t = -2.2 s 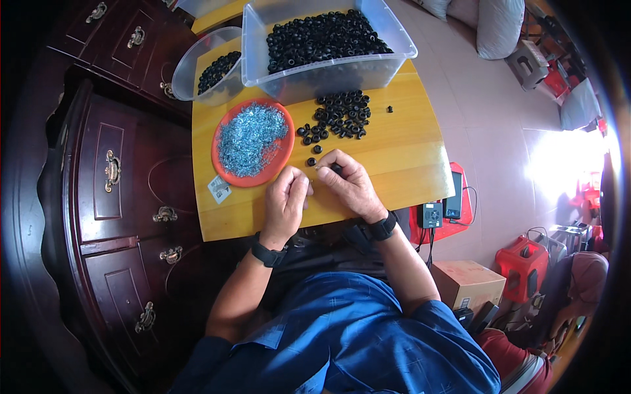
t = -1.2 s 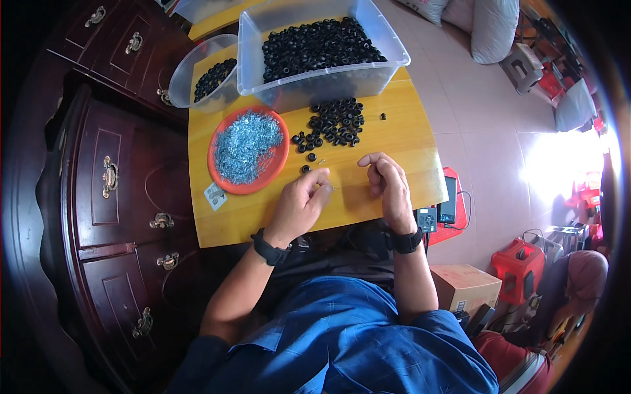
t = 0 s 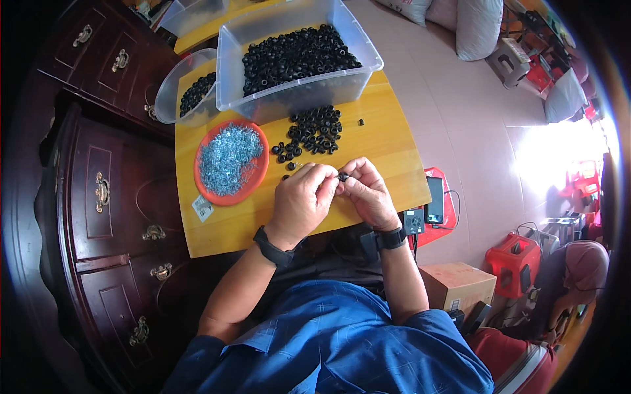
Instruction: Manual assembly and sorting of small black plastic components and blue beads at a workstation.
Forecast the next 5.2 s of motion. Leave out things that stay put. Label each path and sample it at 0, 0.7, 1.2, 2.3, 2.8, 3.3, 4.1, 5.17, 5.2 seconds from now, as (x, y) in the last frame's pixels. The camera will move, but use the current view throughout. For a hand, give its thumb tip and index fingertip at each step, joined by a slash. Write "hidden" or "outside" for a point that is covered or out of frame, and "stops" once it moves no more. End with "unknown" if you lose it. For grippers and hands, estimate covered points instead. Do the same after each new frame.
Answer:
black plastic ring: (342, 176) (353, 172) (357, 167) (349, 171) (345, 174) (345, 175) (345, 182) stops
small black plastic insert: hidden hidden hidden (339, 169) (340, 174) (342, 176) (344, 182) stops
left hand: (332, 178)/(331, 176) (339, 171)/(331, 170) (332, 152)/(324, 150) (336, 171)/(338, 163) (338, 177)/(339, 170) (340, 179)/(341, 176) (350, 192)/(349, 173) (343, 189)/(341, 178) (344, 190)/(341, 178)
right hand: (351, 178)/(347, 168) (365, 167)/(354, 168) (370, 163)/(358, 163) (360, 174)/(352, 166) (359, 170)/(350, 167) (355, 173)/(349, 167) (358, 178)/(357, 179) (349, 179)/(350, 181) (349, 180)/(350, 182)

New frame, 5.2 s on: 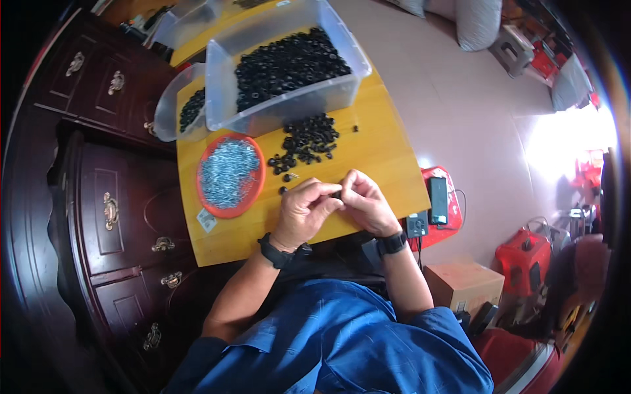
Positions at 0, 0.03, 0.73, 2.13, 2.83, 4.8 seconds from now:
black plastic ring: (287, 177) (287, 177) (287, 177) (287, 177) (287, 177) (312, 199)
left hand: (340, 201)/(338, 189) (340, 201)/(338, 189) (350, 205)/(350, 193) (296, 184)/(295, 179) (269, 199)/(267, 200) (310, 204)/(306, 203)
right hand: (345, 190)/(347, 192) (346, 191)/(347, 192) (356, 195)/(361, 191) (353, 188)/(351, 188) (318, 169)/(321, 170) (323, 194)/(314, 193)

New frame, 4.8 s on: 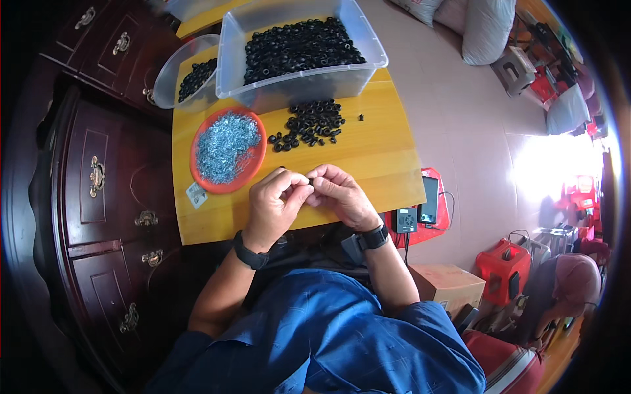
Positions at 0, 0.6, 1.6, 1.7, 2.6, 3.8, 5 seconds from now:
black plastic ring: (311, 181) hidden (345, 163) (344, 163) (340, 162) (320, 173) (315, 192)
small black plastic insert: hidden hidden hidden hidden (318, 166) (316, 174) (314, 192)
left hand: (307, 186)/(304, 185) (299, 186)/(298, 183) (319, 147)/(318, 138) (318, 145)/(319, 139) (314, 170)/(317, 161) (313, 179)/(311, 172) (318, 204)/(319, 185)
right hand: (321, 178)/(312, 176) (311, 178)/(304, 177) (353, 162)/(341, 159) (352, 163)/(340, 159) (350, 164)/(337, 159) (332, 170)/(323, 166) (323, 185)/(327, 184)

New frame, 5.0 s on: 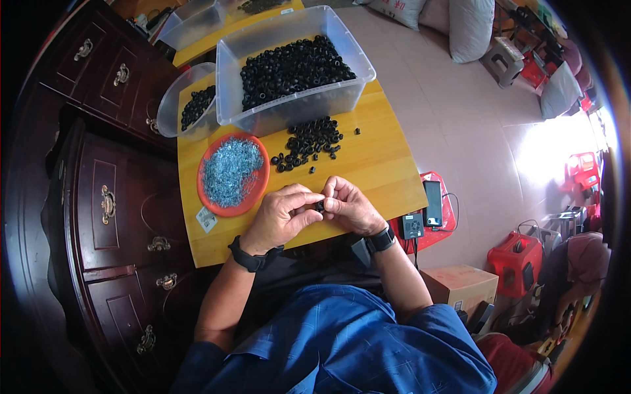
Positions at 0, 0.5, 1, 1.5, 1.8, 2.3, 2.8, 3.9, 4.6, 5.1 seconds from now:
left hand: (323, 217)/(323, 199) (322, 216)/(319, 200) (326, 209)/(323, 191) (327, 215)/(324, 199) (327, 220)/(325, 204) (327, 214)/(322, 203) (323, 214)/(318, 201) (326, 224)/(322, 210) (237, 195)/(236, 190) (255, 182)/(255, 177)
right hand: (327, 198)/(330, 197) (324, 200)/(327, 198) (330, 195)/(332, 192) (331, 196)/(333, 195) (332, 199)/(332, 197) (325, 203)/(328, 201) (327, 200)/(327, 198) (327, 212)/(331, 207) (309, 189)/(312, 190) (288, 194)/(294, 184)

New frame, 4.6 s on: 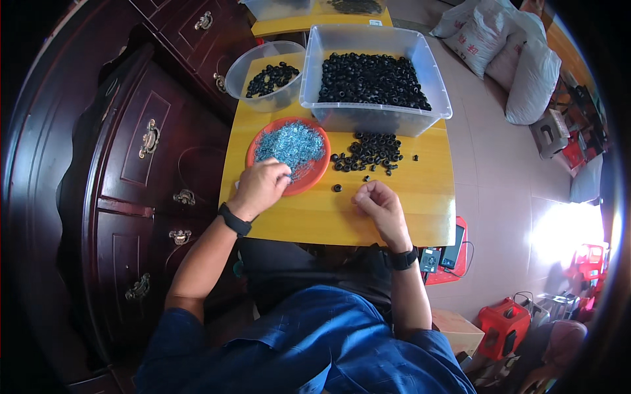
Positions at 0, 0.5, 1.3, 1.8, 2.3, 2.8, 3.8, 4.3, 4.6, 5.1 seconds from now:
black plastic ring: (337, 187) (337, 188) (376, 190) (376, 191) (375, 192) (375, 192) hidden hidden hidden hidden
left hand: (287, 177)/(287, 172) (306, 171)/(307, 166) (307, 170)/(309, 171) (305, 169)/(304, 170) (303, 172)/(302, 172) (302, 172)/(299, 176) (308, 176)/(312, 162) (340, 205)/(339, 191) (328, 205)/(322, 204) (298, 196)/(298, 204)
right hand: (358, 195)/(359, 196) (334, 193)/(342, 185) (378, 195)/(379, 184) (376, 196)/(377, 188) (375, 195)/(376, 188) (376, 195)/(377, 188) (378, 190)/(370, 198) (348, 193)/(344, 209) (339, 195)/(338, 207) (316, 197)/(318, 200)

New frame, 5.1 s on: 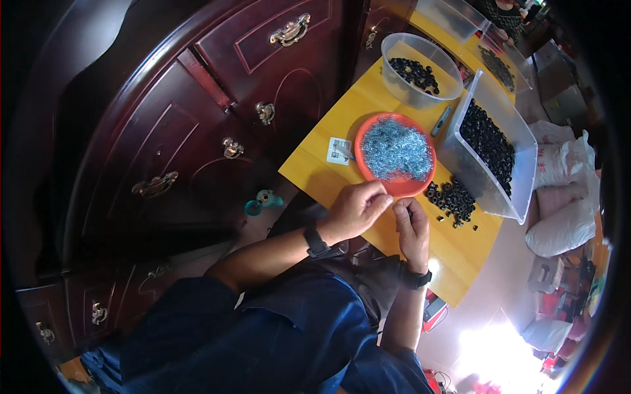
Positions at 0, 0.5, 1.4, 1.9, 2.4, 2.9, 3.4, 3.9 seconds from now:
black plastic ring: hidden hidden (428, 231) (420, 232) (426, 241) (438, 242) (434, 234) (424, 225)
small black plastic insert: (438, 217) (438, 217) (438, 217) (438, 217) (438, 217) (431, 217) (424, 217) (430, 228)
left hand: (390, 196)/(382, 201) (359, 217)/(354, 217) (421, 233)/(421, 230) (421, 232)/(423, 232) (434, 233)/(435, 226) (429, 216)/(429, 210) (421, 218)/(425, 216) (427, 228)/(432, 224)
right hand: (398, 205)/(394, 207) (425, 187)/(413, 182) (438, 235)/(429, 226) (426, 234)/(420, 227) (431, 244)/(431, 236) (445, 245)/(444, 240) (439, 240)/(437, 228) (431, 230)/(427, 217)

